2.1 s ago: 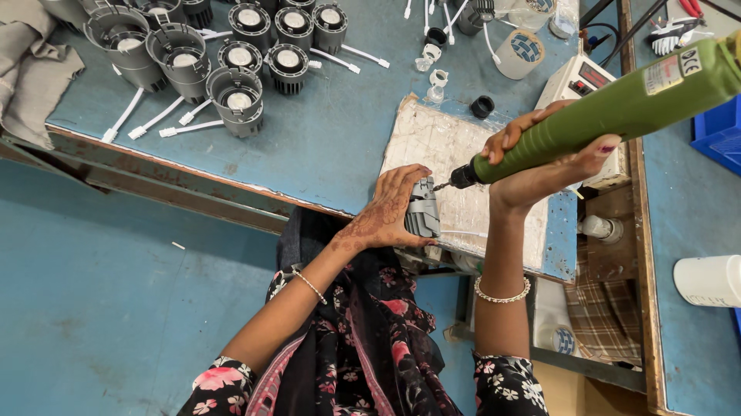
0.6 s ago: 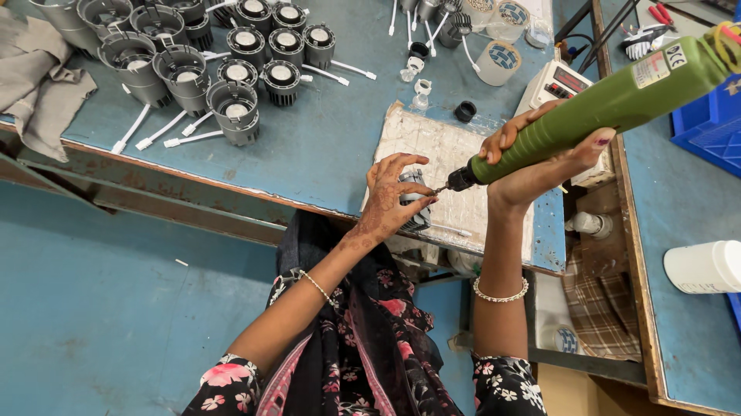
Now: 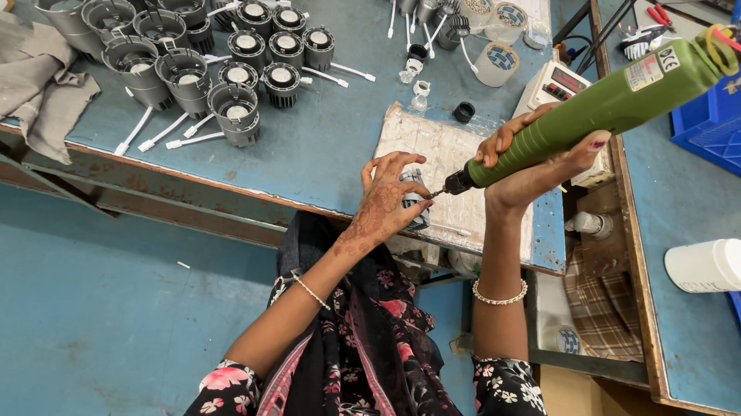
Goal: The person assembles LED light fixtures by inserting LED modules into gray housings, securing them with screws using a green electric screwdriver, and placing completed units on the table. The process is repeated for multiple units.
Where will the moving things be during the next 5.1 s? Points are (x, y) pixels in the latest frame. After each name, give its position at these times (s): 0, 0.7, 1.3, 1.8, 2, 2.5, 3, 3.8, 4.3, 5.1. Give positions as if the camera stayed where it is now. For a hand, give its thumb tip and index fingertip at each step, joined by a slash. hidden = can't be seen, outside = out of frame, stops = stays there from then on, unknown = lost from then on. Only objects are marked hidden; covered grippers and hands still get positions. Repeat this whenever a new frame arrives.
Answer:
green electric screwdriver: (593, 117) (591, 116) (598, 121) (602, 129) (598, 129) (566, 119) (531, 108) (502, 113) (498, 113) outside
gray light fixture with white wire: (413, 200) (416, 200) (412, 203) (415, 205) (412, 204) (404, 205) (404, 204) (406, 204) (404, 206) (429, 232)
left hand: (430, 211)/(425, 205) (430, 208)/(425, 204) (431, 195)/(426, 167) (419, 236)/(429, 177) (413, 234)/(430, 184) (402, 236)/(418, 178) (404, 236)/(416, 175) (405, 235)/(414, 173) (403, 235)/(414, 173) (427, 267)/(445, 211)
right hand: (603, 161)/(533, 125) (600, 156)/(528, 130) (612, 155)/(541, 128) (609, 170)/(545, 138) (609, 169)/(545, 138) (564, 155)/(506, 128) (535, 139)/(485, 117) (495, 147)/(460, 127) (494, 143)/(456, 126) (455, 232)/(503, 194)

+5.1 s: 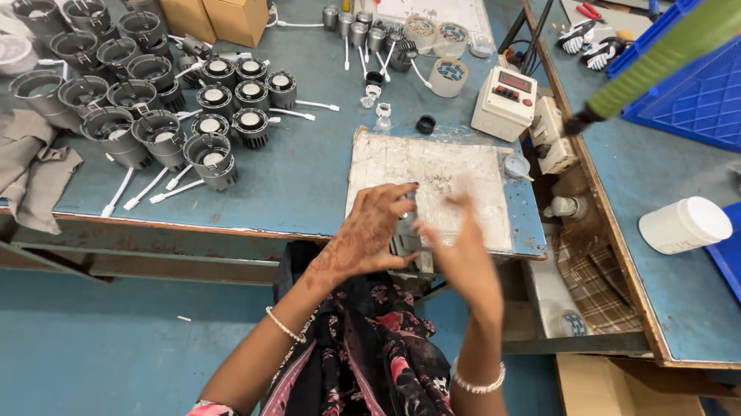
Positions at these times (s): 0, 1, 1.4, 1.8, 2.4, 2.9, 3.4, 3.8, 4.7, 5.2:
gray light fixture with white wire: (405, 225) (405, 215) (388, 214) (387, 220) (383, 226) (389, 215) stops
left hand: (411, 259)/(414, 203) (411, 260)/(394, 181) (392, 254)/(379, 178) (389, 253)/(387, 183) (384, 193)/(390, 199) (389, 186)/(396, 194) (393, 184)/(402, 190) stops
right hand: (428, 221)/(467, 179) (432, 213)/(396, 201) (392, 229)/(394, 205) (384, 230)/(385, 215) (385, 233)/(383, 221) (391, 221)/(391, 213) (423, 196)/(420, 191) (434, 177)/(438, 174) (393, 197)/(394, 192) (390, 198)/(388, 192)

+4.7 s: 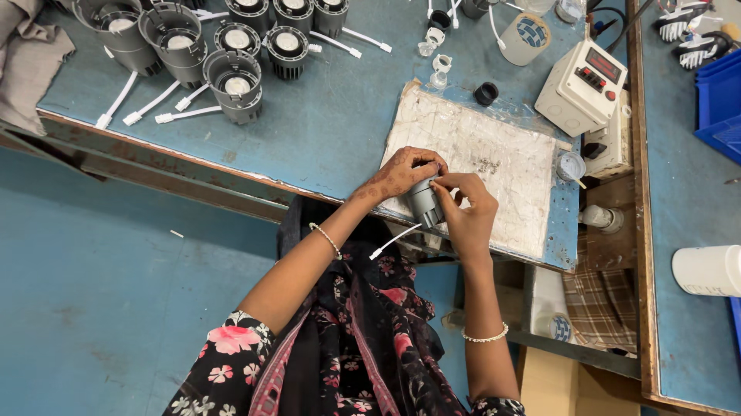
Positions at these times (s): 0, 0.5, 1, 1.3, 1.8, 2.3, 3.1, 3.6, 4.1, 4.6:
green electric screwdriver: (738, 118) (738, 118) (738, 118) (738, 118) (738, 118) (738, 118) (627, 106) (603, 126) (590, 125) (586, 118)
right hand: (436, 185)/(440, 179) (433, 185)/(433, 178) (433, 191)/(431, 181) (433, 188)/(433, 178) (447, 184)/(454, 165) outside (687, 138)/(607, 84) (639, 164)/(583, 114) (627, 162)/(569, 116) (610, 161)/(552, 114)

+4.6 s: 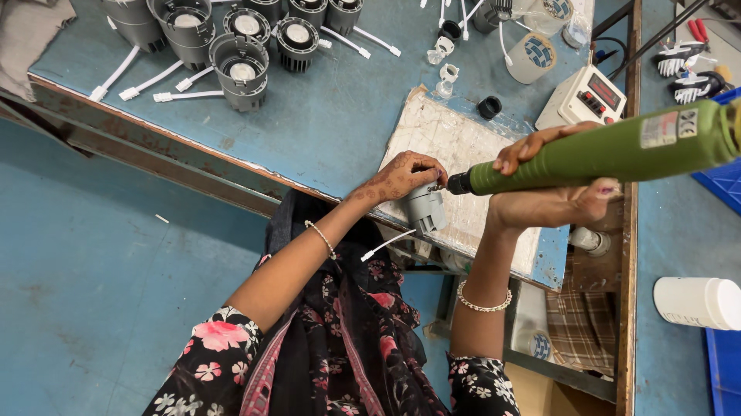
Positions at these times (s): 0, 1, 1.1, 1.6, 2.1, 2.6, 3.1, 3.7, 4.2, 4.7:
green electric screwdriver: (602, 153) (571, 115) (567, 112) (575, 115) (580, 126) (578, 130) (571, 129) (560, 126) (675, 135) (718, 251)
gray light fixture with white wire: (425, 207) (431, 203) (431, 203) (430, 203) (431, 202) (430, 203) (429, 201) (430, 200) (416, 196) (301, 83)
left hand: (439, 175)/(444, 181) (444, 230)/(432, 165) (445, 230)/(432, 165) (443, 230)/(431, 165) (443, 231)/(431, 166) (441, 232)/(430, 167) (441, 232)/(430, 166) (439, 229)/(429, 164) (428, 222)/(412, 157) (325, 126)/(324, 74)
right hand: (613, 193)/(559, 139) (508, 106)/(522, 109) (504, 106)/(519, 107) (522, 115)/(525, 100) (572, 154)/(544, 107) (578, 158)/(543, 111) (576, 160)/(536, 110) (562, 158)/(523, 115) (688, 177)/(639, 120) (566, 233)/(579, 230)

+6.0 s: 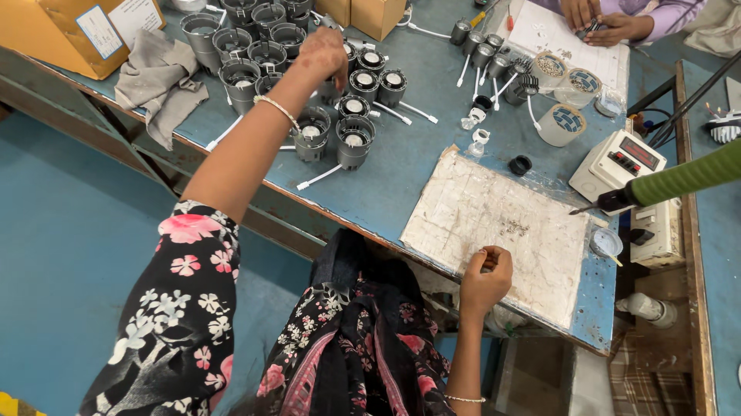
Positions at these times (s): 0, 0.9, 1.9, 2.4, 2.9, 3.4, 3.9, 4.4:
bunch of gray housing rings: outside outside outside outside outside outside outside (438, 69)
left hand: (342, 88)/(334, 61) (451, 236)/(477, 212) (414, 88)/(411, 64) (442, 117)/(449, 120) (383, 210)/(383, 204) (378, 211)/(375, 205) (382, 251)/(377, 246) (387, 321)/(384, 313)
right hand: (484, 253)/(485, 252) (486, 251)/(489, 250) (478, 242)/(483, 243) (480, 241)/(486, 243) (476, 238)/(486, 239) (497, 208)/(497, 207) (445, 35)/outside (432, 54)/(442, 41)

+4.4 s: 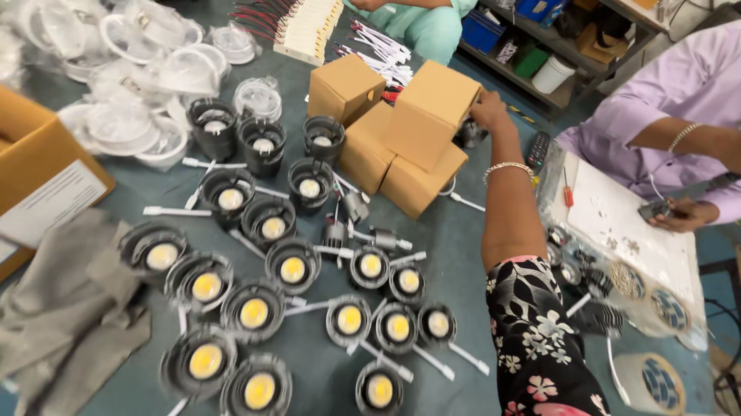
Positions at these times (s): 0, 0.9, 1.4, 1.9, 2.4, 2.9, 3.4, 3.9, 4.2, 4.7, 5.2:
round LED module with white wire: (486, 323) (486, 323) (486, 323) (486, 323) (482, 277) (498, 281) (496, 273) (497, 262) (545, 312) (552, 321) (551, 319)
gray housing ring: hidden (484, 167) (482, 175) (472, 209) (526, 245) (522, 327) (511, 329) (546, 330) (604, 352) (638, 360) (584, 348)
bunch of gray housing rings: (470, 131) (489, 133) (495, 164) (545, 192) (545, 192) (545, 192) hidden hidden hidden hidden hidden
left hand: (393, 406)/(391, 397) (389, 415)/(387, 401) (403, 272)/(400, 266) (412, 267)/(414, 251) (468, 297)/(461, 242) (487, 309)/(474, 255) (482, 302)/(471, 249) (479, 285)/(454, 241) (498, 352)/(514, 289) (517, 353)/(544, 292) (517, 355)/(542, 294)
right hand: (462, 101)/(473, 87) (481, 125)/(489, 132) (467, 138)/(479, 139) (462, 199)/(488, 160) (539, 236)/(536, 237) (538, 327)/(531, 335) (488, 334)/(541, 313) (580, 341)/(553, 309) (643, 364)/(609, 327) (676, 372)/(640, 332) (561, 342)/(613, 335)

